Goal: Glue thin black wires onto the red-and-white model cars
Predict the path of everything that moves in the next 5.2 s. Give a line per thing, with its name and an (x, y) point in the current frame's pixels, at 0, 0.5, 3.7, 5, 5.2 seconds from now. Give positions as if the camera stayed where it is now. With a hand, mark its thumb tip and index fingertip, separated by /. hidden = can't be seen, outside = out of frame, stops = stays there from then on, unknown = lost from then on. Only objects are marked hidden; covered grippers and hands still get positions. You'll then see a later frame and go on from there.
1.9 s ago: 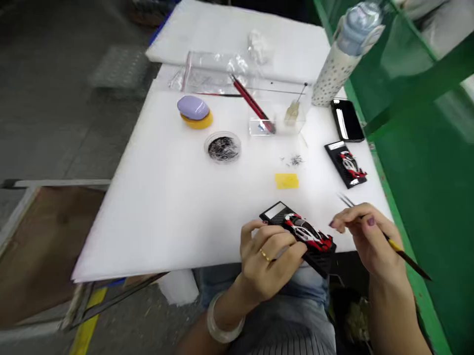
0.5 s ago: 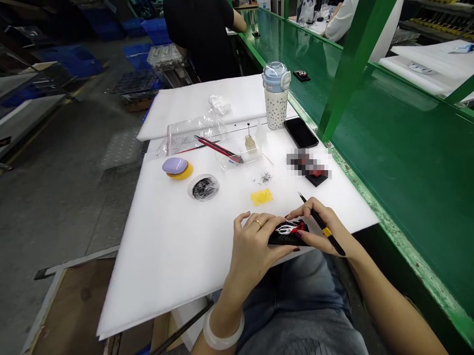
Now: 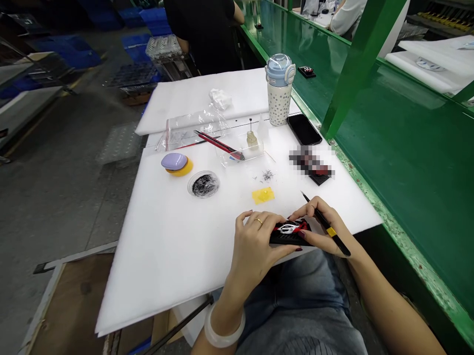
red-and-white model car on black base: (290, 231) (290, 231) (263, 250) (238, 250) (239, 249)
black tweezers with yellow band: (328, 227) (328, 228) (309, 250) (264, 207) (265, 207)
left hand: (298, 244)/(284, 224) (300, 243)/(285, 224) (278, 285)/(249, 240) (251, 297)/(230, 242) (253, 296)/(232, 242)
right hand: (299, 231)/(311, 219) (299, 231)/(311, 221) (292, 256)/(286, 253) (245, 220)/(257, 221) (245, 222)/(257, 222)

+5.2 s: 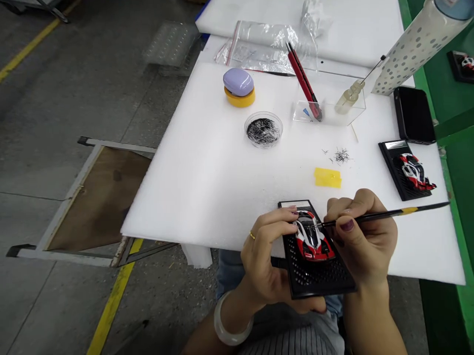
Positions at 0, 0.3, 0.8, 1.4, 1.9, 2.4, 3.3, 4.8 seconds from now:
black tweezers with yellow band: (385, 214) (384, 214) (387, 215) (389, 219) (394, 84) outside (467, 239) (462, 228)
thin glue needle with black knob: (373, 68) (373, 68) (373, 68) (373, 68) (374, 72) (359, 222) (372, 219) (375, 76)
left hand: (341, 338)/(300, 229) (343, 336)/(301, 230) (341, 341)/(299, 230) (332, 330)/(299, 229) (334, 328)/(308, 226) (333, 330)/(313, 229) (331, 315)/(314, 231) (336, 342)/(308, 239)
right hand: (335, 217)/(347, 223) (334, 216)/(345, 224) (336, 218)/(345, 224) (339, 223)/(349, 228) (371, 67)/(372, 84) (407, 184)/(399, 205) (424, 184)/(409, 201) (411, 186)/(372, 185)

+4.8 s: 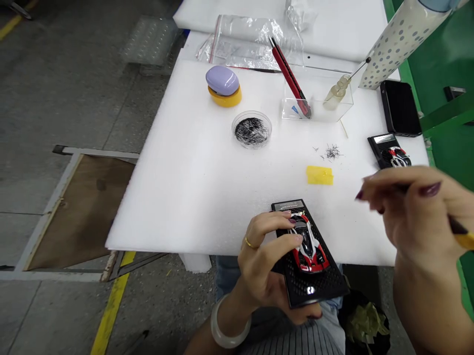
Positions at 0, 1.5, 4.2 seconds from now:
red-and-white model car on black base: (307, 251) (345, 258) outside
red-and-white model car on black base: (455, 94) (455, 94) (454, 165)
black tweezers with yellow band: (448, 222) (442, 308) outside
left hand: (332, 343)/(301, 240) (381, 288)/(334, 241) unknown
right hand: (399, 182)/(362, 182) (360, 262)/(374, 258) outside

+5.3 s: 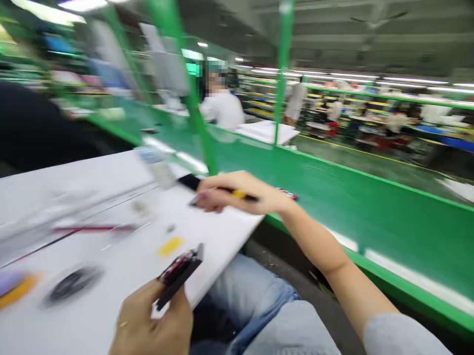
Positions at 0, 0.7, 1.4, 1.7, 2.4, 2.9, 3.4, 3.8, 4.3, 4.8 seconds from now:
red-and-white model car on black base: hidden (145, 290) (160, 298) (161, 298) (161, 299) (151, 297) (145, 292) (154, 273) (158, 275) (168, 281)
black tweezers with yellow band: (233, 193) (142, 202) (176, 239) (174, 241) (173, 240) (148, 188) (166, 188) (169, 200) (143, 203) (187, 226)
thin glue needle with black knob: hidden (114, 199) (149, 273) (148, 275) (155, 267) (106, 195) (116, 199) (116, 199) (119, 199) (168, 255)
right hand: (182, 218)/(200, 216) (117, 196)/(128, 197) (154, 250)/(175, 247) (149, 254)/(175, 249) (153, 248)/(173, 248) (117, 182)/(133, 187) (138, 183)/(141, 198) (151, 211)/(169, 213) (118, 196)/(128, 200) (169, 228)/(190, 230)

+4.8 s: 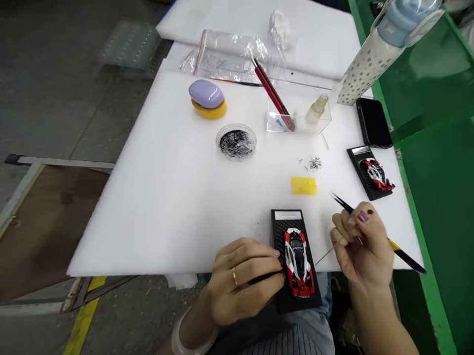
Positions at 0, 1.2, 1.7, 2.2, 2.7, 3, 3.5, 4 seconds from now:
black tweezers with yellow band: (381, 237) (462, 185) (401, 101) (353, 196) (398, 144) (385, 147) (381, 147) (377, 148)
thin glue needle with black knob: (330, 250) hidden (334, 80) stops
left hand: (278, 274)/(283, 280) (277, 274)/(283, 281) (281, 284)/(284, 283) (283, 282)/(285, 281) (272, 261)/(283, 273) (271, 263)/(280, 270) (274, 263)/(280, 271) (276, 263)/(279, 270)
right hand: (357, 208)/(365, 233) (368, 184)/(364, 184) (373, 81)/(364, 97) (336, 184)/(330, 187) (358, 142)/(352, 154) (355, 150)/(359, 156) (355, 153)/(358, 156) (345, 149)/(350, 156)

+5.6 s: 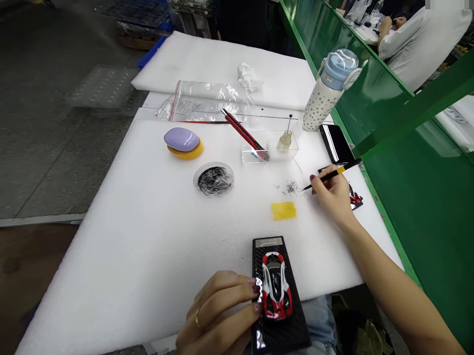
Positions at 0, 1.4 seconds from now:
black tweezers with yellow band: (333, 174) (342, 179)

